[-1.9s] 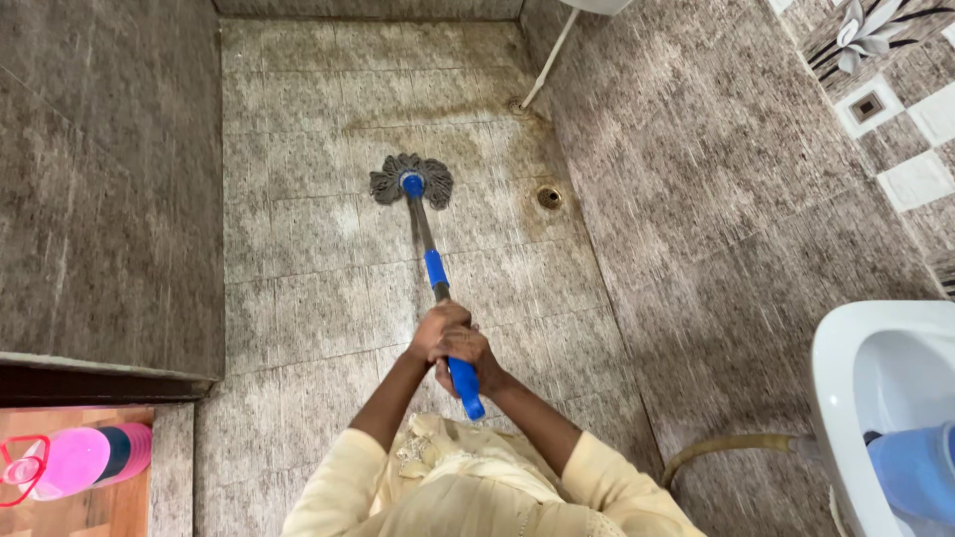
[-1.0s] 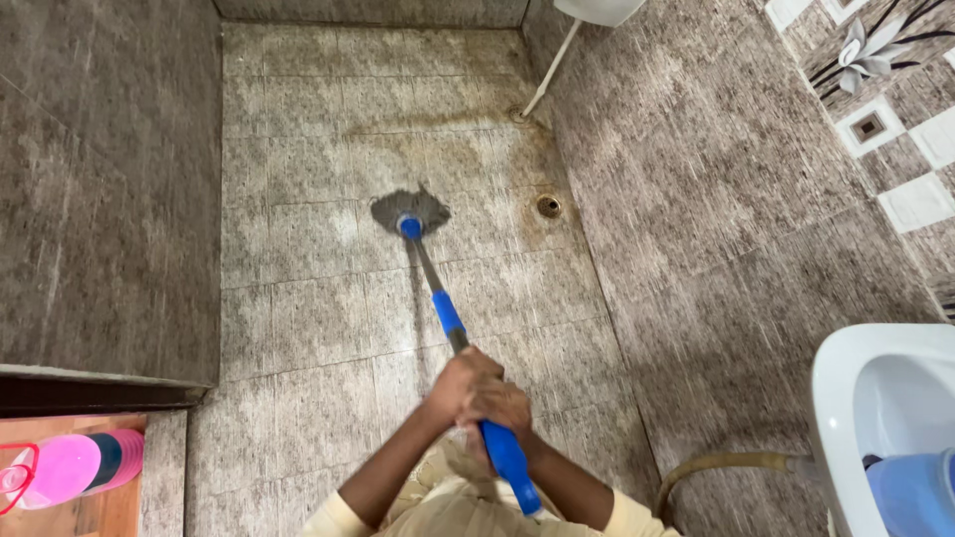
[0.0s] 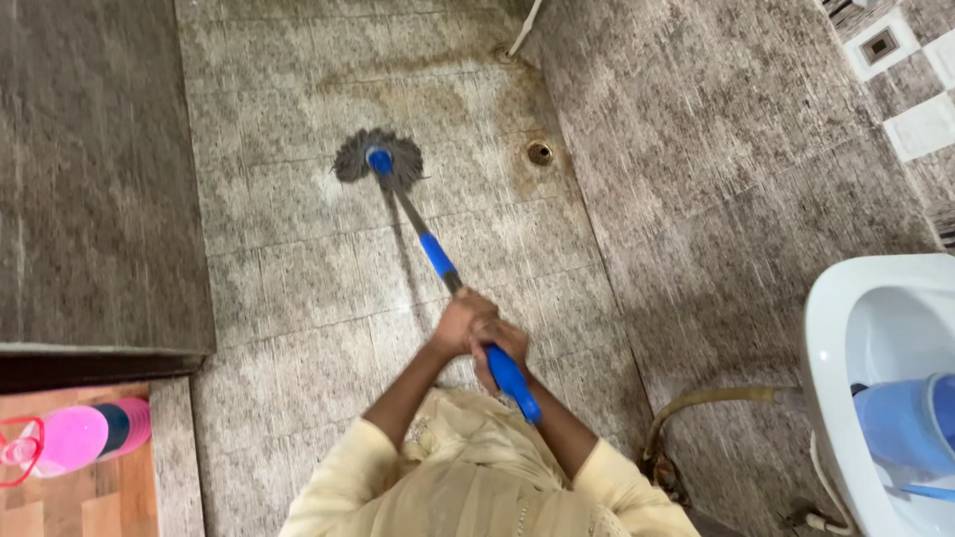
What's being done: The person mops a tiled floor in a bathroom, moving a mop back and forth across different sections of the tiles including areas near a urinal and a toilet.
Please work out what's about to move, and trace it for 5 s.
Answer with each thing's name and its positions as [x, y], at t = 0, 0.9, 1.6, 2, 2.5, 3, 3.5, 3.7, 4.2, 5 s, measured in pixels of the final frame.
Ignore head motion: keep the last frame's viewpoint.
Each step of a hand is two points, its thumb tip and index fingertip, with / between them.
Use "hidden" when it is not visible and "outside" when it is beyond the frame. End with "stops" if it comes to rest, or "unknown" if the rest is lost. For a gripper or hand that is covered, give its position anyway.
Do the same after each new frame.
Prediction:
mop with blue handle and grey head: [436, 254] [513, 326] [494, 341] [551, 429] [510, 413] [483, 397] [533, 462] [476, 420] [516, 486] [488, 491]
left hand: [496, 336]/[486, 326] [576, 367]/[565, 379] [548, 371]/[543, 372] [624, 457]/[617, 461] [588, 424]/[581, 440] [550, 400]/[545, 411] [623, 451]/[620, 465] [549, 410]/[545, 423] [597, 478]/[590, 483] [570, 473]/[562, 479]
right hand: [473, 359]/[471, 355] [586, 417]/[584, 418] [577, 420]/[578, 427] outside [616, 536]/[618, 532] [583, 501]/[584, 501] outside [585, 513]/[586, 514] outside outside

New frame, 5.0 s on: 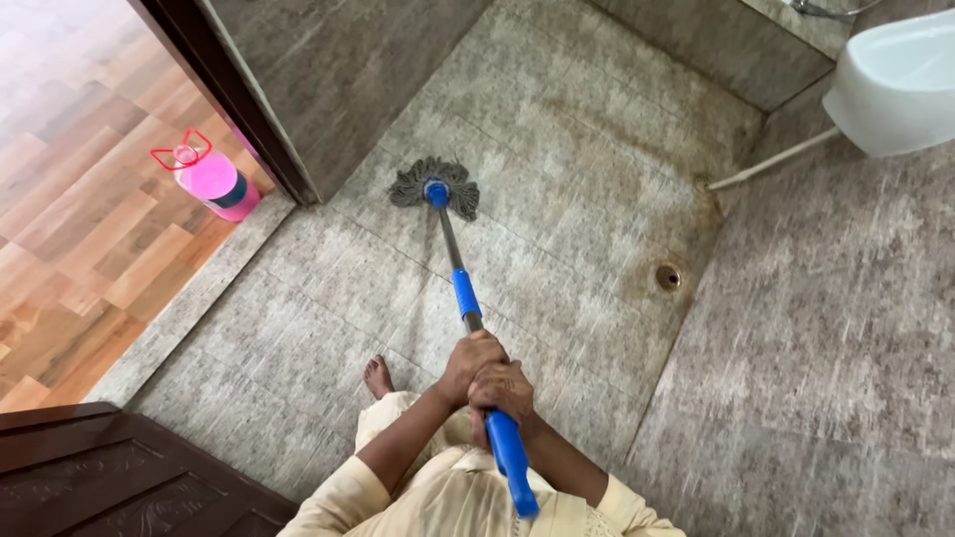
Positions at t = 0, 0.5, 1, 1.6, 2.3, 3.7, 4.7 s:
mop with blue handle and grey head: [464, 292] [452, 252] [454, 261] [459, 264] [457, 272] [459, 279] [428, 313]
left hand: [510, 368]/[501, 366] [385, 323]/[421, 289] [369, 329]/[466, 263] [539, 456]/[531, 401] [510, 442]/[500, 442] [518, 464]/[501, 454] outside/[462, 506]
right hand: [472, 406]/[479, 405] [448, 338]/[457, 336] [471, 331]/[464, 305] [472, 353]/[463, 322] [599, 307]/[534, 272] [483, 309]/[457, 319] [438, 344]/[438, 369]

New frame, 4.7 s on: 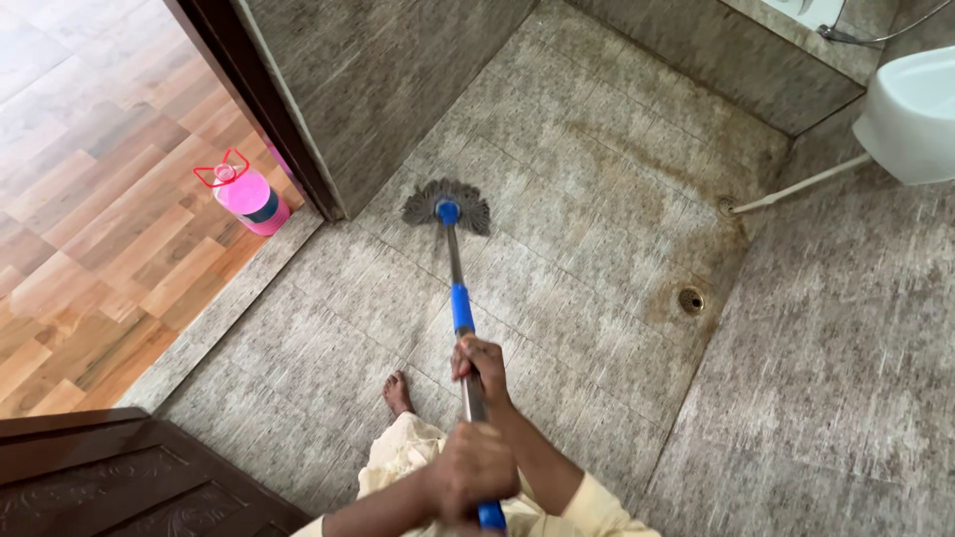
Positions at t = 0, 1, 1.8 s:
mop with blue handle and grey head: [461, 309] [442, 207] [380, 172]
left hand: [502, 524]/[496, 489] [479, 331]/[475, 323] [371, 305]/[366, 295]
right hand: [468, 343]/[467, 368] [452, 237]/[452, 260] [410, 217]/[401, 242]

